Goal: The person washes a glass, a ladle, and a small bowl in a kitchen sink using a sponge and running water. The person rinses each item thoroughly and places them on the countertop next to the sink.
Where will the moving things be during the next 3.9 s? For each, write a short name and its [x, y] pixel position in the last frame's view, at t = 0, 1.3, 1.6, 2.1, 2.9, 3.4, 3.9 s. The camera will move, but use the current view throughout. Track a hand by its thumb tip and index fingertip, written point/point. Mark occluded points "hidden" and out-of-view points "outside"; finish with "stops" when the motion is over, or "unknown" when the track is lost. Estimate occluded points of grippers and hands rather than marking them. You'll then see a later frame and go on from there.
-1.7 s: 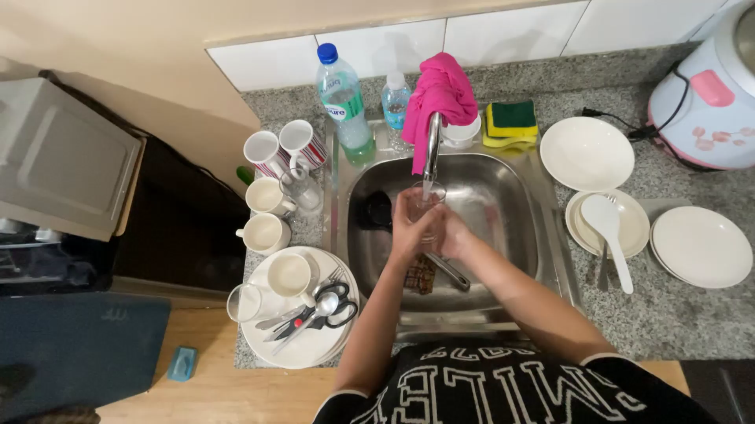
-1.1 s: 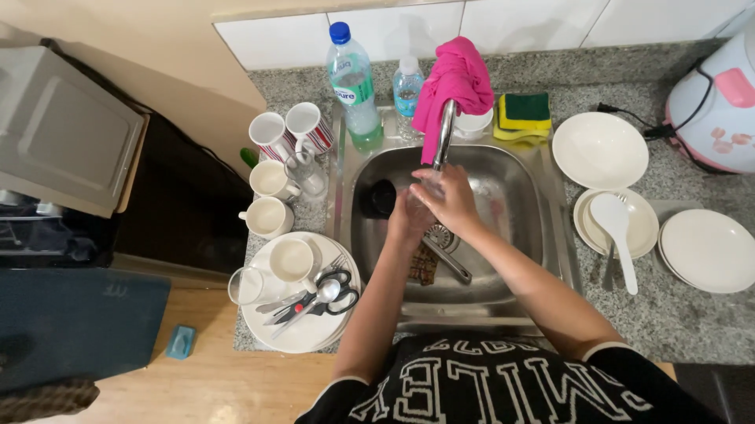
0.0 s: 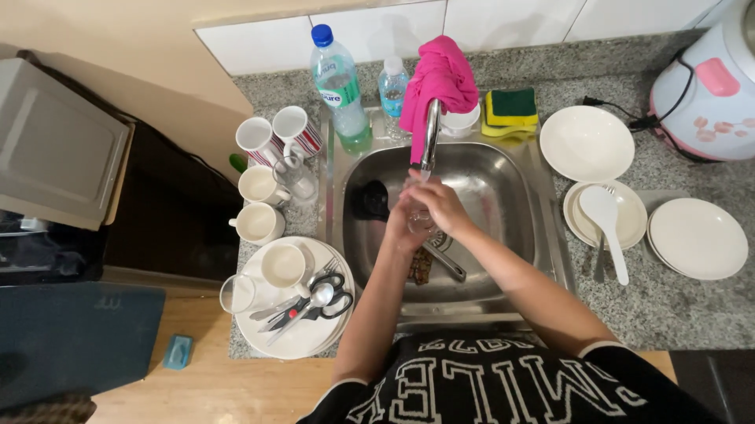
clear drinking glass: [420, 210] [406, 205] [402, 198] [405, 199] [412, 203] [425, 217] [421, 206]
left hand: [409, 193]/[422, 192] [386, 186]/[402, 188] [381, 181]/[389, 185] [383, 182]/[392, 185] [396, 188]/[405, 188] [415, 167]/[448, 193] [404, 183]/[409, 200]
right hand: [410, 183]/[402, 188] [409, 223]/[393, 212] [407, 214]/[399, 202] [406, 213]/[398, 199] [411, 233]/[402, 215] [415, 177]/[414, 195] [429, 174]/[413, 182]

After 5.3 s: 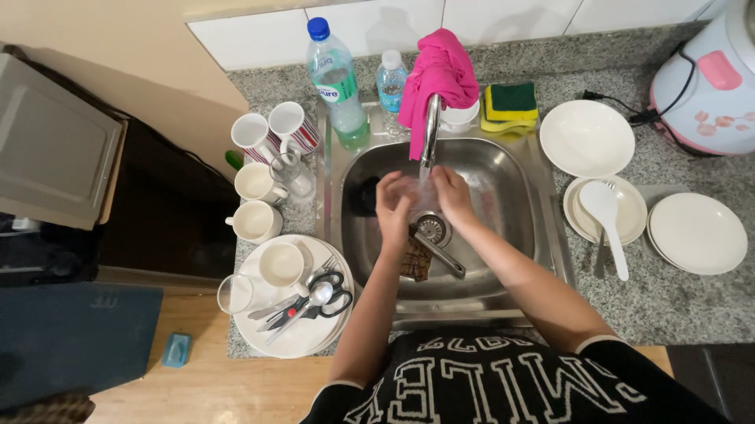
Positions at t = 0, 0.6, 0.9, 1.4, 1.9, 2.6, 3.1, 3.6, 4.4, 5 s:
clear drinking glass: [415, 192] [409, 201] [421, 198] [423, 204] [414, 207] [411, 191] [405, 182] [423, 185] [421, 192] [421, 208]
left hand: [413, 198]/[396, 171] [409, 196]/[419, 206] [408, 186]/[418, 193] [408, 184]/[420, 190] [399, 173]/[429, 185] [401, 177]/[419, 177] [389, 175]/[374, 166] [398, 185]/[410, 183] [437, 179]/[413, 163] [397, 175]/[411, 181]
right hand: [434, 166]/[430, 175] [406, 185]/[397, 179] [414, 170]/[403, 171] [395, 164]/[405, 160] [392, 187]/[402, 155] [417, 172]/[409, 171] [408, 188]/[417, 163] [414, 201]/[412, 166] [429, 194]/[422, 202] [409, 171]/[423, 173]

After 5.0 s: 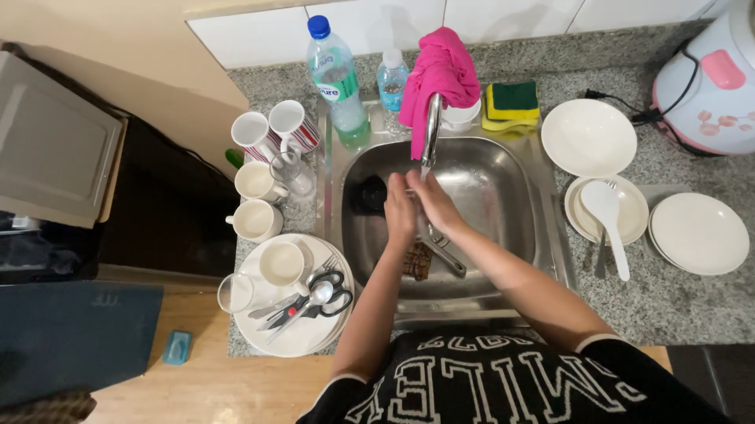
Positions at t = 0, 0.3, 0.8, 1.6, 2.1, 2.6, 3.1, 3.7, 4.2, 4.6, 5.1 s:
clear drinking glass: [419, 208] [426, 211] [413, 193] [403, 199] [404, 198] [404, 197] [405, 198] [424, 216] [410, 201] [415, 206] [421, 198]
left hand: [395, 176]/[409, 181] [425, 174]/[417, 172] [388, 179]/[402, 180] [385, 184]/[391, 176] [380, 175]/[388, 176] [376, 179]/[389, 182] [378, 180]/[388, 178] [401, 186]/[435, 209] [388, 181]/[415, 190] [397, 180]/[414, 196] [442, 202]/[408, 172]
right hand: [407, 172]/[421, 173] [437, 160]/[417, 192] [399, 212]/[413, 179] [398, 203]/[397, 202] [403, 213]/[396, 198] [407, 215]/[398, 196] [403, 216]/[398, 199] [401, 175]/[422, 208] [398, 182]/[408, 169] [397, 171]/[406, 189] [431, 170]/[414, 187]

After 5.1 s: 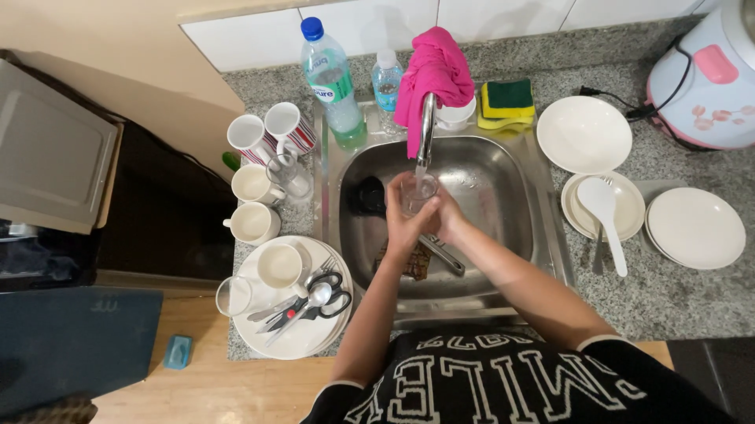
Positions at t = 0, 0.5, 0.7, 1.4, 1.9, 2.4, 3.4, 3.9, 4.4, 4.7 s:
clear drinking glass: [419, 198] [413, 205] [411, 205] [414, 205] [408, 206] [422, 204] [414, 205] [413, 199] [398, 201] [401, 200]
left hand: [440, 202]/[405, 173] [399, 187]/[412, 186] [405, 192]/[418, 195] [388, 175]/[415, 193] [385, 170]/[417, 177] [433, 179]/[400, 182] [398, 187]/[410, 186] [393, 189]/[409, 194] [378, 191]/[379, 190] [380, 183]/[389, 182]
right hand: [428, 170]/[412, 188] [407, 181]/[409, 181] [390, 196]/[392, 190] [405, 164]/[404, 161] [396, 199]/[393, 170] [442, 170]/[423, 190] [398, 215]/[402, 170] [397, 206]/[415, 178] [404, 217]/[388, 202] [406, 222]/[382, 205]

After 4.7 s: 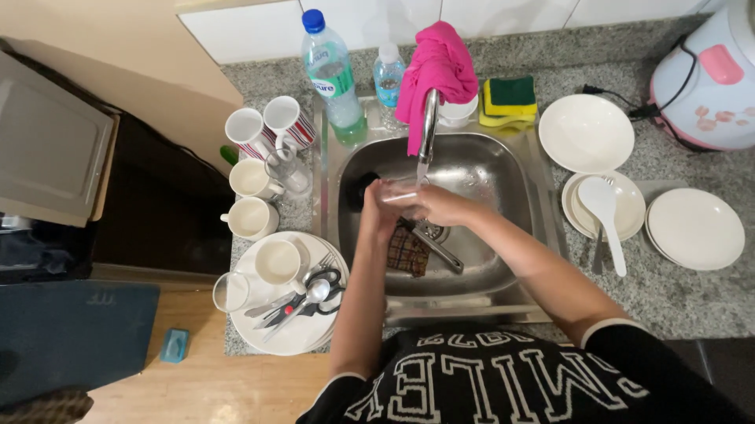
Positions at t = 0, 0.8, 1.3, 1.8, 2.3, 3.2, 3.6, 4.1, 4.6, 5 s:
clear drinking glass: [402, 194] [404, 193] [406, 196] [415, 203] [408, 201] [420, 208] [426, 208] [428, 207] [415, 200] [411, 196]
left hand: [381, 177]/[390, 176] [383, 177]/[382, 178] [386, 181]/[392, 178] [408, 190]/[418, 194] [397, 182]/[418, 203] [393, 186]/[444, 208] [455, 230]/[423, 180] [451, 220]/[430, 190] [438, 207]/[410, 179] [428, 207]/[408, 181]
right hand: [407, 217]/[383, 199] [399, 213]/[391, 197] [405, 217]/[393, 193] [397, 188]/[410, 201] [398, 185]/[410, 185] [399, 172]/[402, 176] [401, 174]/[422, 190] [405, 165]/[425, 195] [406, 212]/[407, 207] [409, 226]/[397, 210]

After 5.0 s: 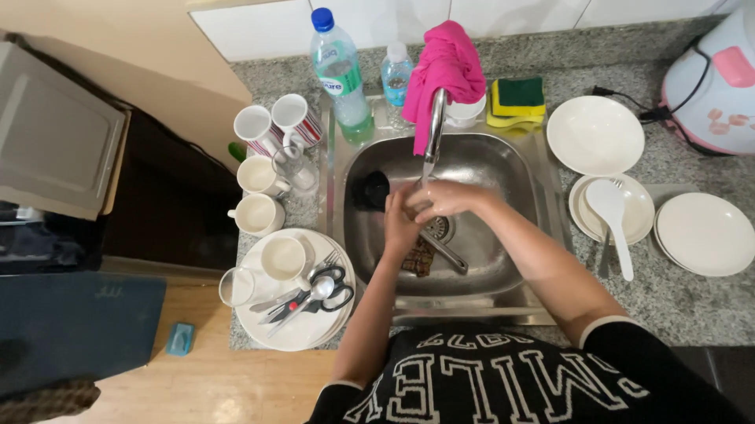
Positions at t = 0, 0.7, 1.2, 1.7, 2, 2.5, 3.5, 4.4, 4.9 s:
left hand: [431, 211]/[412, 186] [453, 206]/[423, 179] [396, 190]/[402, 185] [420, 206]/[431, 205] [401, 167]/[427, 182] [404, 182]/[420, 205] [379, 181]/[405, 173] [412, 175]/[400, 167] [385, 189]/[396, 185]
right hand: [412, 230]/[400, 214] [444, 166]/[423, 179] [426, 182]/[432, 169] [389, 205]/[398, 166] [433, 170]/[416, 171] [410, 176]/[421, 184] [401, 218]/[407, 174] [421, 219]/[429, 170] [401, 210]/[396, 179]

